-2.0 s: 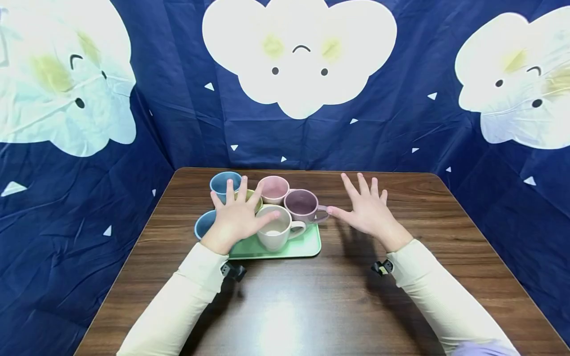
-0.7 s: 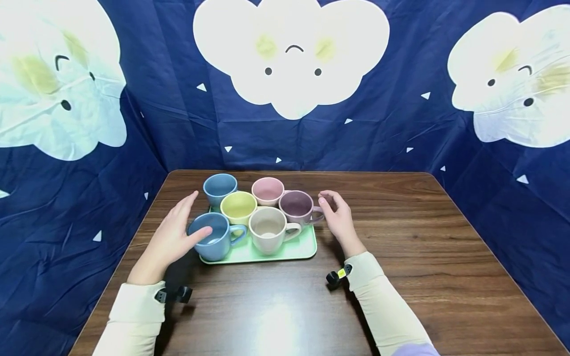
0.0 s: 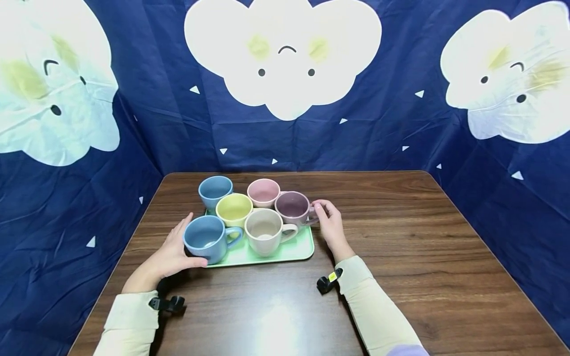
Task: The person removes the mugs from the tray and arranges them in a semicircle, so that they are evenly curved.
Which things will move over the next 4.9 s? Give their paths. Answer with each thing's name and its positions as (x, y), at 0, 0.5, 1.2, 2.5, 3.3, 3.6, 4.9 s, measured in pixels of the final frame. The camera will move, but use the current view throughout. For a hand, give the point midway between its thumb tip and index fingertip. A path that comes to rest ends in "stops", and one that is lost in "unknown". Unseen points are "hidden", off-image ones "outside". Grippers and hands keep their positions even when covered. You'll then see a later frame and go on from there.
purple mug: (292, 210) (292, 209) (292, 208) (295, 208) (313, 204) (319, 205) (331, 210)
left hand: (191, 237) (199, 248) stops
right hand: (307, 205) (304, 209) (304, 210) (307, 207) (327, 201) (333, 202) (345, 207)

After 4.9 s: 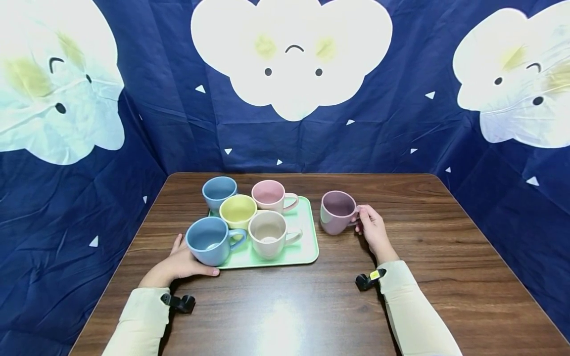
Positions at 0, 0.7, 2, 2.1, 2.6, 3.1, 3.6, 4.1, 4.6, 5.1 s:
beige mug: (267, 234) (267, 234) (267, 234) (267, 234) (267, 234) (267, 234) (267, 234) (268, 234) (268, 234) (276, 226)
right hand: (351, 210) (352, 209) (334, 184) (327, 187) (299, 208) (287, 223) (282, 231) (281, 233) (283, 232) (291, 222)

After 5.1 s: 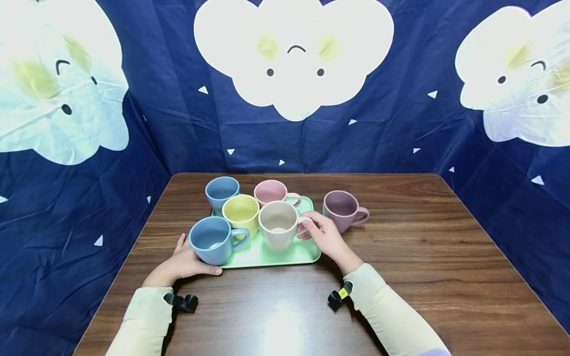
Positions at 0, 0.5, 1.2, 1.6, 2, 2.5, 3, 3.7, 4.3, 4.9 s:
beige mug: (278, 225) (290, 210) (306, 194) (323, 179) (336, 170) (348, 164) (354, 168) (354, 180) (353, 187) (349, 188)
right hand: (293, 221) (305, 208) (324, 189) (340, 175) (353, 167) (363, 162) (368, 167) (366, 182) (365, 189) (360, 192)

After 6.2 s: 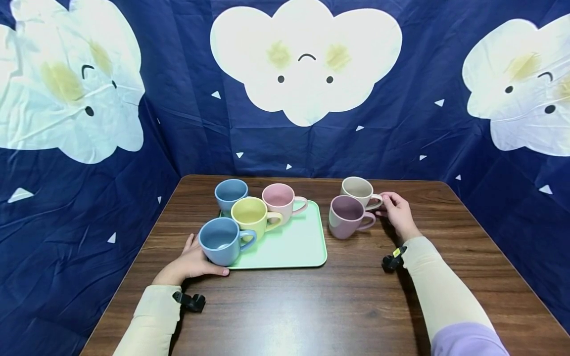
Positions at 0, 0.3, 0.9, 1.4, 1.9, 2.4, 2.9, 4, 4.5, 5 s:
right hand: (375, 197) (380, 194) (384, 194) (387, 196) (381, 200) (374, 206) (371, 209) (373, 194) (365, 177) (332, 168)

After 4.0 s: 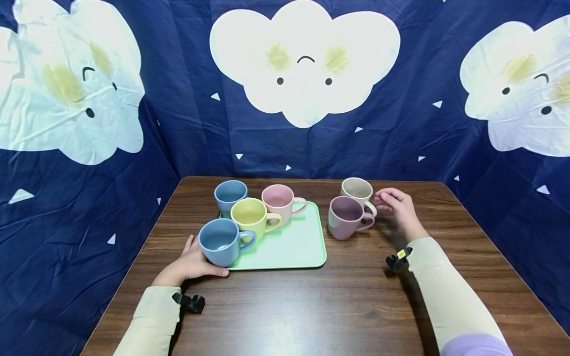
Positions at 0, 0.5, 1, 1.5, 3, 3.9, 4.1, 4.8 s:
right hand: (372, 195) (364, 178) (331, 169) (303, 177) (292, 199) (292, 210) (291, 211) (288, 214)

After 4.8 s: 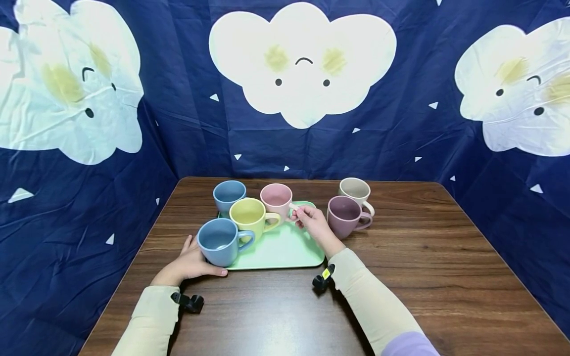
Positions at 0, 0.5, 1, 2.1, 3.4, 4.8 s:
pink mug: (277, 202) (276, 202) (281, 194) (312, 168) (373, 169) (388, 184)
right hand: (287, 213) (288, 211) (291, 203) (327, 176) (387, 179) (400, 195)

